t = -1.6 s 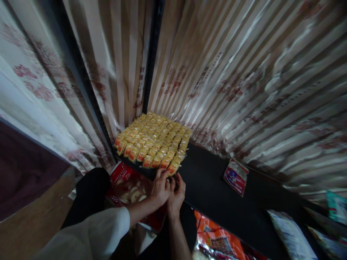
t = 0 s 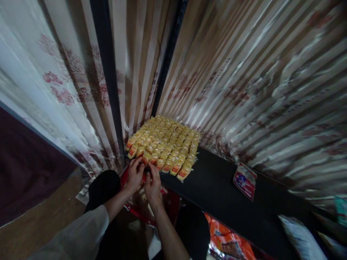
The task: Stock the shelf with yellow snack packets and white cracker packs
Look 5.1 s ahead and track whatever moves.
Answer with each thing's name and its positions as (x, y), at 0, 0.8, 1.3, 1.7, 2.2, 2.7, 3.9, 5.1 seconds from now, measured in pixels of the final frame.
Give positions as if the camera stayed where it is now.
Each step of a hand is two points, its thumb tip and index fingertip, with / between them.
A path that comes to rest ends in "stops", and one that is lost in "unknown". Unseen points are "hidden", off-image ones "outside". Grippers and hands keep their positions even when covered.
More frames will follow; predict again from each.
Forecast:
yellow snack packet with red label: (183, 173) (179, 181) (184, 177) stops
left hand: (141, 164)/(143, 159) (172, 184)/(175, 180) (179, 180)/(181, 178) (178, 180)/(179, 180) (175, 183)/(176, 179) (138, 164)/(139, 159) (134, 155)/(134, 146) (134, 158)/(139, 149)
right hand: (149, 173)/(147, 163) (179, 195)/(179, 188) (187, 188)/(186, 181) (187, 186)/(185, 181) (188, 188)/(190, 183) (159, 183)/(156, 177) (141, 164)/(141, 153) (139, 162)/(140, 150)

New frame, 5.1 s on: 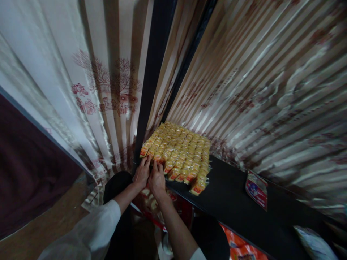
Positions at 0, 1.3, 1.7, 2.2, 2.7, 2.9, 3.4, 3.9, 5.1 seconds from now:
left hand: (147, 167)/(152, 157) (170, 181)/(174, 172) (171, 181)/(173, 171) (172, 183)/(174, 175) (172, 182)/(175, 175) (171, 182)/(174, 176) (153, 174)/(156, 167) (151, 166)/(151, 158) (188, 186)/(188, 179)
right hand: (153, 172)/(153, 159) (178, 191)/(178, 176) (177, 188)/(178, 176) (181, 188)/(187, 177) (181, 186)/(186, 177) (184, 190)/(188, 179) (161, 186)/(161, 172) (156, 174)/(157, 162) (205, 199)/(209, 190)

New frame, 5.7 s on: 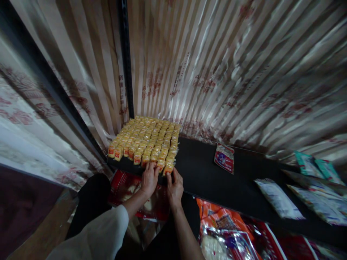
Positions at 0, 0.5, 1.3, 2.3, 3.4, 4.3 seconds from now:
yellow snack packet with red label: (168, 169) (167, 168) (167, 166) (168, 167) (161, 169) (161, 169)
left hand: (156, 167)/(157, 166) (157, 167)/(158, 169) (160, 172)/(161, 168) (140, 166)/(141, 165) (117, 164)/(116, 154) (116, 158)/(116, 151)
right hand: (169, 174)/(171, 167) (169, 173)/(171, 166) (167, 172)/(171, 166) (166, 171)/(173, 167) (115, 154)/(112, 151) (117, 148)/(118, 146)

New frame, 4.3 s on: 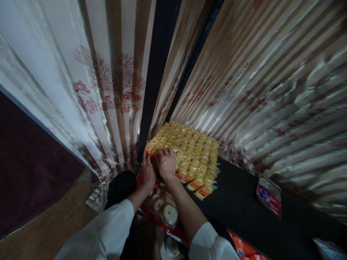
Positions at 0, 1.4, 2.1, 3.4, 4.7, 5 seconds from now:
yellow snack packet with red label: (173, 168) (173, 168) (173, 168) (173, 168) (171, 177) (174, 178)
left hand: (151, 162)/(151, 155) (155, 164)/(150, 154) (164, 170)/(161, 159) (163, 169)/(162, 160) (169, 183)/(168, 176) (171, 184)/(172, 177)
right hand: (157, 154)/(157, 152) (168, 190)/(164, 184) (171, 191)/(166, 185) (168, 183)/(169, 168) (178, 195)/(178, 177) (179, 191)/(178, 176)

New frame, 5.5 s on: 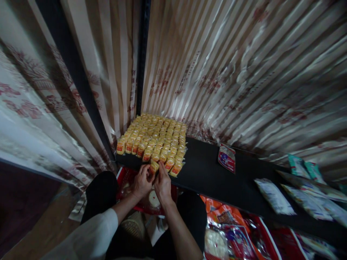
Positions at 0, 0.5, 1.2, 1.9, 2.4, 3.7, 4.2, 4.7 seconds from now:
yellow snack packet with red label: (154, 167) (155, 167) (160, 171) (168, 173) (142, 164) (146, 156) stops
left hand: (152, 174)/(151, 167) (153, 173)/(152, 167) (158, 177)/(158, 169) (165, 179)/(166, 171) (141, 171)/(139, 164) (130, 153)/(124, 146) (173, 180)/(178, 178) (172, 175)/(177, 173)
right hand: (159, 175)/(157, 162) (160, 175)/(158, 163) (167, 182)/(165, 170) (183, 183)/(178, 175) (161, 184)/(156, 178) (185, 177)/(183, 172) (196, 154)/(187, 146) (190, 151)/(183, 145)

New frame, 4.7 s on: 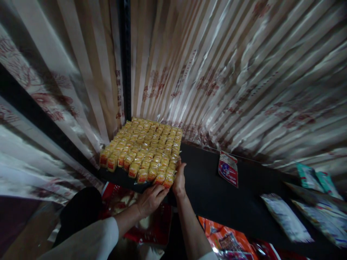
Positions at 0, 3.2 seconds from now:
right hand: (185, 164)/(177, 155) (205, 149)/(195, 146)

